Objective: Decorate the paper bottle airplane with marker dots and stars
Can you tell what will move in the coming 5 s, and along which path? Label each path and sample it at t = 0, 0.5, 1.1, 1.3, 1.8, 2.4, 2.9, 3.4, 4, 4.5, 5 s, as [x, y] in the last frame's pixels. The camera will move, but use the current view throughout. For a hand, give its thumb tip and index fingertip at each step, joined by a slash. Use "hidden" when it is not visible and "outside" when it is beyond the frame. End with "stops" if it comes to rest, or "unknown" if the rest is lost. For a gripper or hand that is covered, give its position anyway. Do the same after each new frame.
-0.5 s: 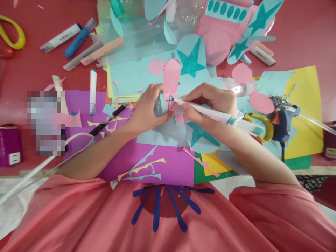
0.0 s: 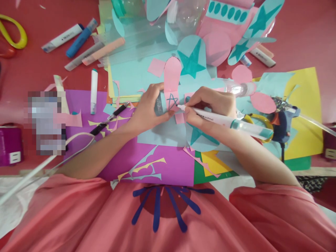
white marker with teal trim: [220, 120] [221, 121] [238, 113] [227, 116] [213, 109] [221, 114] [230, 114] [234, 110] [224, 112] stops
bottle airplane with light blue wings and pink tail: [198, 93] [199, 94] [201, 98] stops
left hand: [176, 112]/[170, 91] [177, 114]/[170, 89] [176, 116]/[168, 95] [177, 116]/[166, 98] [178, 117]/[170, 96] [177, 113]/[171, 96] [179, 116]/[170, 96] [178, 118]/[170, 96] stops
right hand: [187, 109]/[194, 116] [188, 111]/[196, 118] [186, 99]/[194, 107] [184, 104]/[188, 109] [178, 103]/[178, 105] [180, 110]/[185, 114] [187, 111]/[194, 116] [187, 104]/[198, 108] [182, 107]/[185, 110] [182, 106]/[185, 107] [181, 107]/[188, 110]

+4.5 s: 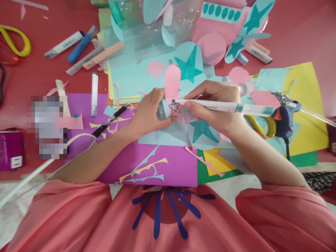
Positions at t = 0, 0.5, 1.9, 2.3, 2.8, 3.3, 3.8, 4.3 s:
white marker with teal trim: [225, 107] [227, 108] [230, 108] [231, 109] [221, 113] stops
right hand: [182, 104]/[185, 105] [180, 104]/[188, 107] [183, 103]/[190, 109] [182, 101]/[192, 109] [179, 108]/[181, 110] [180, 107]/[180, 108] [178, 107]/[182, 112] [179, 109]/[182, 113]

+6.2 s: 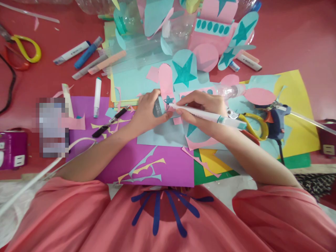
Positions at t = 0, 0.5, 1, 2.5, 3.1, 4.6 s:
white marker with teal trim: [209, 116] [208, 117] [210, 117] [215, 113] [214, 113] [219, 115]

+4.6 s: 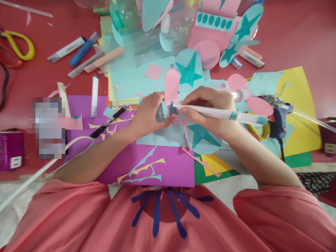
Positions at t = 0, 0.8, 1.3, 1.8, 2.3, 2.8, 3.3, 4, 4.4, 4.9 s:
white marker with teal trim: [220, 114] [216, 114] [216, 114] [218, 114] [213, 96] [212, 101] [212, 105] [214, 107] [217, 104] [209, 100]
bottle airplane with light blue wings and pink tail: [199, 100] [199, 100] [199, 100] [199, 99] [179, 52] [183, 61] [179, 81] [165, 107] stops
left hand: [176, 118]/[168, 102] [176, 119]/[169, 102] [176, 118]/[170, 102] [177, 117]/[169, 103] [154, 91]/[135, 67] [179, 131]/[184, 103] [177, 147]/[182, 147] [174, 122]/[176, 97] [177, 119]/[173, 95] [176, 119]/[174, 96]
right hand: [177, 109]/[181, 112] [176, 112]/[179, 115] [174, 111]/[178, 114] [178, 109]/[179, 113] [189, 96]/[196, 66] unknown

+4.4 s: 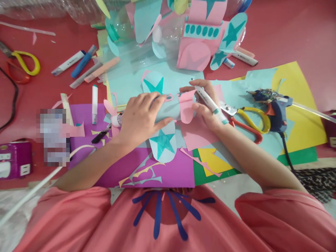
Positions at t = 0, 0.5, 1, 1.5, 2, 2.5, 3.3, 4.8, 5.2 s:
white marker with teal trim: [211, 104] [203, 101] [258, 109] [213, 127] [214, 127] [224, 126] [225, 124] [211, 132] [224, 127]
left hand: [173, 121]/[169, 98] [173, 121]/[169, 99] [168, 117]/[165, 97] [169, 117]/[165, 97] [169, 116]/[166, 97] [168, 116]/[164, 96] [164, 111]/[163, 93] [167, 112]/[165, 94] [167, 112]/[165, 95]
right hand: [189, 106]/[189, 86] [179, 101]/[185, 85] [224, 102]/[206, 99] [183, 117]/[184, 116] [184, 115]/[184, 117] [193, 111]/[195, 115] [195, 108]/[197, 113] [183, 119]/[184, 124] [189, 116]/[191, 116]

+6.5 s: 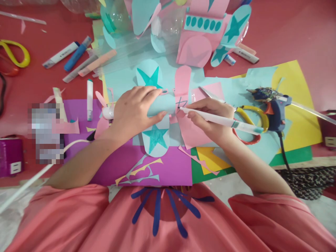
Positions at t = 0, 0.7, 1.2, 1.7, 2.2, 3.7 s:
white marker with teal trim: [222, 120] [224, 115] [222, 120] [228, 123] [236, 125] [229, 124]
right hand: [185, 112]/[184, 114] [191, 104]/[187, 103] [190, 107]/[187, 109] [192, 110]/[192, 116] [197, 112]/[197, 121] [192, 112]/[193, 119]

